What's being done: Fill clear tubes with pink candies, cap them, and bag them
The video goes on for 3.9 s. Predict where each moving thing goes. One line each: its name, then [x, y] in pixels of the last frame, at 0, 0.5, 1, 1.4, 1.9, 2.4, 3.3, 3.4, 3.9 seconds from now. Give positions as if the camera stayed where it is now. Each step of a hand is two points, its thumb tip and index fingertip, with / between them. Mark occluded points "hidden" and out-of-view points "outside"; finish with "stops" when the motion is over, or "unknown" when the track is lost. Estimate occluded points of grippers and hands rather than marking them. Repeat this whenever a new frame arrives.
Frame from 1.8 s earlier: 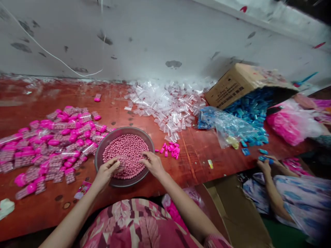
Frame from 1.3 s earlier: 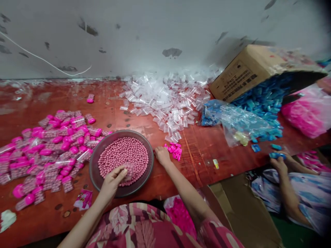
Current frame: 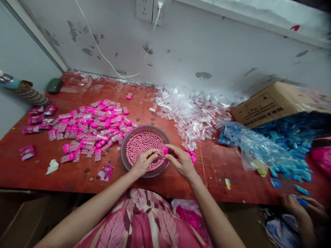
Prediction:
clear plastic tube: [160, 154] [155, 161] [158, 161] [154, 151] [153, 157] [153, 154] hidden hidden hidden
pink tube cap: [165, 151] [159, 160] [161, 159] [156, 147] [157, 151] [156, 149] hidden hidden hidden
clear plastic tube: hidden hidden hidden hidden hidden hidden [185, 140] [184, 138] [150, 152]
left hand: [157, 155]/[161, 152] [155, 158]/[159, 157] [158, 159]/[163, 160] [152, 148]/[156, 146] [151, 153]/[156, 152] [152, 151]/[156, 149] [150, 146]/[151, 142] [156, 150]/[157, 145] [139, 156]/[140, 153]
right hand: [168, 155]/[166, 145] [161, 165]/[158, 158] [165, 165]/[159, 154] [165, 154]/[162, 145] [165, 146]/[156, 151] [157, 147]/[154, 150] [183, 141]/[185, 138] [179, 139]/[182, 136] [154, 152]/[151, 151]

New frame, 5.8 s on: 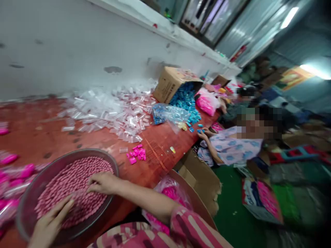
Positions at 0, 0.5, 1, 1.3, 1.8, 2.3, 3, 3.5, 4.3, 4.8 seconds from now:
clear plastic tube: [81, 195] [86, 196] [91, 197] [82, 203] [82, 202] [80, 209] [92, 193] [85, 200] [83, 202] [78, 215]
pink tube cap: hidden hidden hidden [122, 164] [122, 164] [118, 169] [73, 197] [38, 228] [40, 223] [35, 224]
right hand: [85, 195]/[88, 187] [129, 162]/[130, 160] unknown

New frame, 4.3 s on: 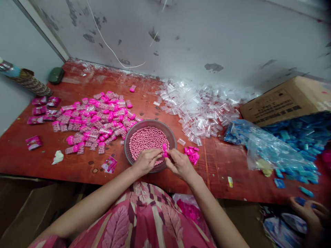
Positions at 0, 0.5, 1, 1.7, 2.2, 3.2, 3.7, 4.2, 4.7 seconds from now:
clear plastic tube: [161, 155] [155, 160] [155, 155] hidden hidden hidden hidden hidden hidden
pink tube cap: [165, 150] [159, 148] [154, 147] hidden hidden hidden hidden hidden hidden
clear plastic tube: [182, 142] [182, 142] [182, 142] [181, 141] [164, 143] [149, 146] [147, 148] [154, 153] [163, 153]
pink tube cap: hidden hidden hidden hidden hidden hidden hidden [183, 153] [171, 148]
left hand: [161, 157]/[167, 154] [158, 156]/[161, 159] [155, 151]/[158, 148] [126, 126]/[124, 121] [139, 144]/[140, 142] [145, 147]/[148, 145] [148, 149]/[148, 146] [158, 153]/[158, 150] [161, 154]/[163, 152]
right hand: [167, 158]/[164, 156] [160, 160]/[153, 145] [152, 157]/[158, 142] [183, 141]/[182, 139] [170, 143]/[168, 141] [148, 151]/[149, 141] [167, 151]/[167, 146] [184, 157]/[184, 156] [173, 153]/[172, 147]

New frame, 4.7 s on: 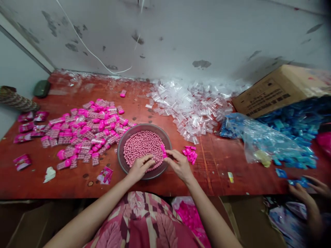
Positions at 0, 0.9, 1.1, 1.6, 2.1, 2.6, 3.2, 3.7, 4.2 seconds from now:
clear plastic tube: [158, 158] [147, 168] [146, 168] [149, 162] hidden hidden hidden hidden hidden
pink tube cap: [164, 152] [153, 166] [152, 165] [150, 153] hidden hidden hidden hidden hidden
clear plastic tube: hidden hidden hidden hidden hidden [199, 137] [150, 147] [132, 154] [141, 156]
left hand: [154, 161]/[157, 157] [150, 166]/[154, 165] [147, 164]/[151, 164] [147, 157]/[151, 153] unknown
right hand: [167, 158]/[165, 152] [154, 166]/[147, 155] [152, 168]/[146, 156] [148, 162]/[151, 149] [176, 142]/[180, 135] [198, 138]/[201, 138] [152, 148]/[150, 148] [133, 157]/[132, 155] [143, 161]/[141, 150]

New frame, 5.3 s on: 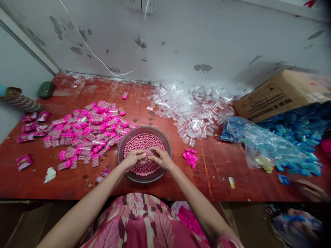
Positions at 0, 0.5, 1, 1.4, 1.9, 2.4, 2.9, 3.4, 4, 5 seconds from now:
clear plastic tube: [148, 154] [149, 151] [150, 148] [149, 147] [149, 152] [147, 150] [148, 152] [148, 153] [149, 154] [153, 155]
left hand: [147, 156]/[149, 153] [148, 152]/[151, 149] [148, 149]/[152, 146] [147, 148]/[150, 145] [148, 153]/[150, 150] [145, 152]/[147, 149] [147, 154]/[149, 151] [147, 155]/[149, 152] [147, 156]/[148, 152] [153, 157]/[155, 152]
right hand: [150, 159]/[149, 150] [150, 157]/[150, 147] [150, 154]/[151, 144] [148, 153]/[149, 143] [147, 158]/[150, 149] [148, 154]/[149, 146] [150, 150]/[151, 151] [151, 150]/[150, 149] [156, 148]/[152, 147] [192, 149]/[190, 148]

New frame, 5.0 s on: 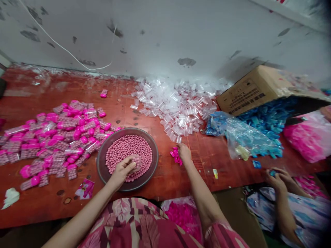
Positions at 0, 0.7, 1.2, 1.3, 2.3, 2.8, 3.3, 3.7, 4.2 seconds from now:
clear plastic tube: [136, 162] [137, 161] [133, 175] [131, 178] [130, 182] [129, 174] hidden hidden hidden
pink tube cap: hidden [171, 157] [137, 172] [134, 175] [136, 179] [135, 169] hidden hidden hidden
clear plastic tube: hidden hidden hidden hidden hidden hidden [178, 139] [156, 143] [118, 157]
left hand: [136, 164]/[139, 157] [136, 164]/[140, 158] [134, 177]/[139, 170] [131, 179]/[137, 172] [128, 183]/[134, 175] [128, 171]/[132, 166] [96, 148]/[94, 142] [116, 163]/[119, 157] [93, 180]/[97, 172]
right hand: [179, 147]/[177, 146] [172, 156]/[173, 155] [138, 176]/[138, 170] [135, 179]/[135, 174] [139, 180]/[136, 174] [137, 165]/[130, 167] [179, 139]/[180, 141] [160, 145]/[159, 142] [121, 159]/[119, 160]

